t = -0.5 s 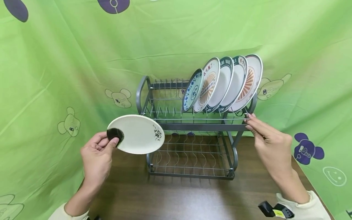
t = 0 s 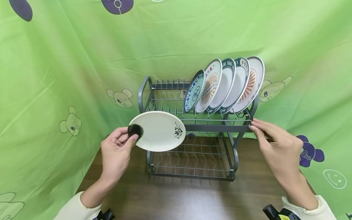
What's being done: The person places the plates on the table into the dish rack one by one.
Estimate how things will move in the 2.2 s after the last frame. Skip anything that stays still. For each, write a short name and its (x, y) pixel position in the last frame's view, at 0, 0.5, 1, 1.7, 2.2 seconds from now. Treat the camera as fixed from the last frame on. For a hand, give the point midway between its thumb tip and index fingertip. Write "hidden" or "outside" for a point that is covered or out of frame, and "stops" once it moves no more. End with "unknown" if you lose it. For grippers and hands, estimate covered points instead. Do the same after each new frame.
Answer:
small cream plate with dark green patch and floral motif: (157, 131) (173, 131) (188, 134) (198, 98) (202, 73)
left hand: (147, 133) (161, 133) (173, 134) (170, 117) (170, 116)
right hand: (262, 123) (253, 126) (220, 134) (235, 100) (231, 79)

